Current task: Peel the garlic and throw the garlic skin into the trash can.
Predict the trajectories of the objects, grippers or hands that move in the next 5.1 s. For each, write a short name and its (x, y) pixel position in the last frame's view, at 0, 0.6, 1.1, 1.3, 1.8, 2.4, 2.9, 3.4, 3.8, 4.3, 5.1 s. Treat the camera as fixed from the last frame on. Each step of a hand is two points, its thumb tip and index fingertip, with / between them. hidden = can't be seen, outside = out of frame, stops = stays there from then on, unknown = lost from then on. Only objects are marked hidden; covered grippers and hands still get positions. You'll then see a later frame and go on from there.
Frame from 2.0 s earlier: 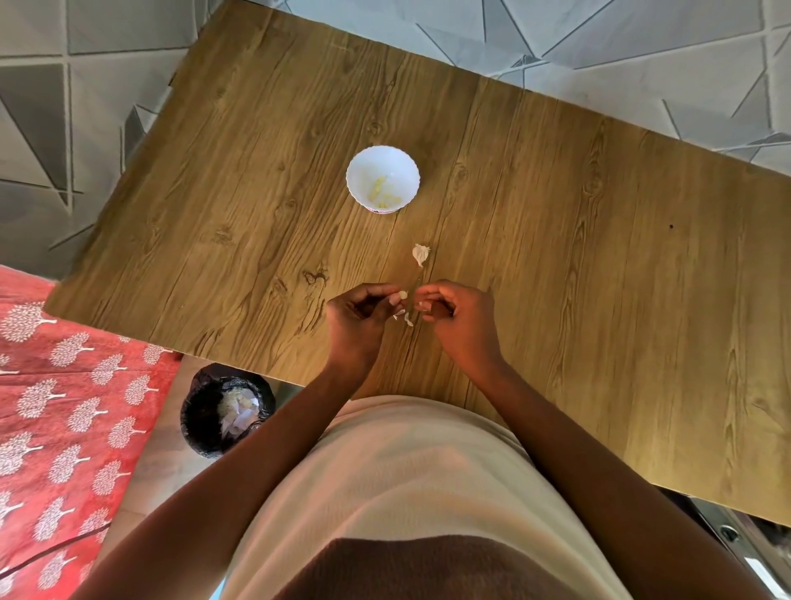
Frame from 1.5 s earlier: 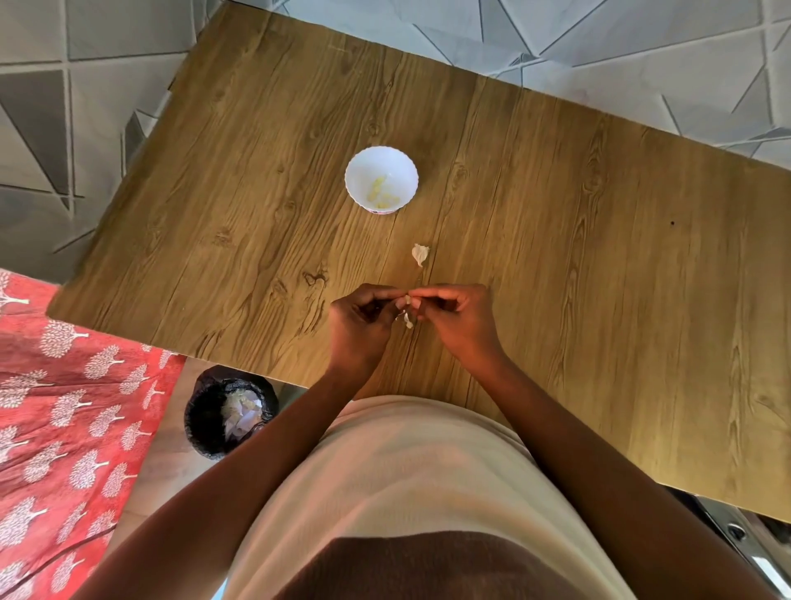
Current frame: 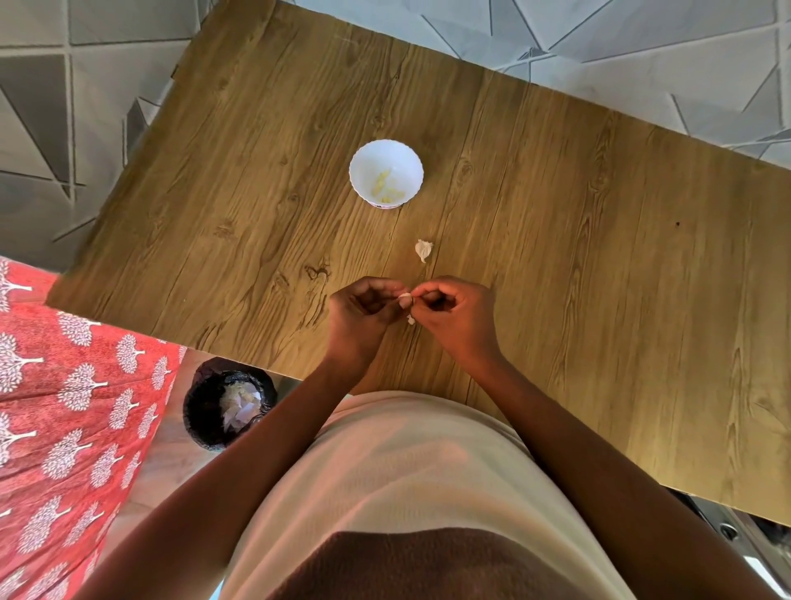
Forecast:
small garlic clove: (405, 297) (403, 306) (384, 293) (350, 267) (340, 262) (340, 262) (340, 262) (340, 262) hidden hidden hidden
papery garlic skin scraps: (410, 319) (410, 319) (410, 319) (410, 319) (410, 319) (379, 341) (350, 362) (157, 405) (143, 422) hidden hidden
left hand: (407, 305)/(398, 291) (402, 313)/(401, 299) (378, 299)/(381, 290) (340, 272)/(348, 265) (335, 307)/(328, 289) (345, 315)/(341, 304) (322, 321)/(334, 317) (155, 375)/(192, 347) (147, 417)/(168, 395) (208, 417)/(218, 406) (191, 414)/(208, 398)
right hand: (411, 301)/(413, 292) (435, 301)/(424, 291) (429, 312)/(414, 304) (435, 302)/(426, 288) (428, 313)/(426, 283) (402, 361)/(399, 334) (359, 357)/(354, 345) (201, 386)/(170, 383) (157, 414)/(141, 415) (221, 408)/(213, 408) (201, 419)/(192, 415)

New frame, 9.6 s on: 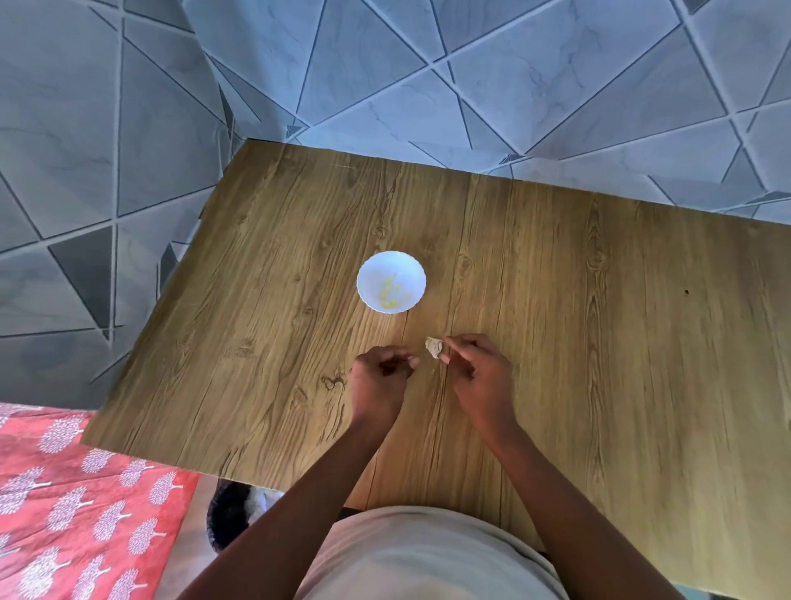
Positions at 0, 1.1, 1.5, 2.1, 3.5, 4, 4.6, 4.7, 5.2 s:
small garlic clove: (414, 361) (401, 392) (399, 392) (433, 387) (428, 398) (431, 399) (432, 398) stops
left hand: (413, 362)/(414, 351) (394, 393)/(397, 384) (394, 392)/(397, 385) (420, 394)/(425, 382) (420, 395)/(423, 386) (422, 403)/(425, 395) (424, 401)/(425, 392) (426, 402)/(425, 392) (420, 396)/(423, 382)
right hand: (448, 356)/(447, 335) (431, 395)/(441, 382) (428, 379)/(433, 368) (432, 386)/(428, 394) (431, 400)/(429, 391) (435, 404)/(433, 396) (435, 402)/(434, 396) (434, 402)/(434, 396) (436, 397)/(434, 388)

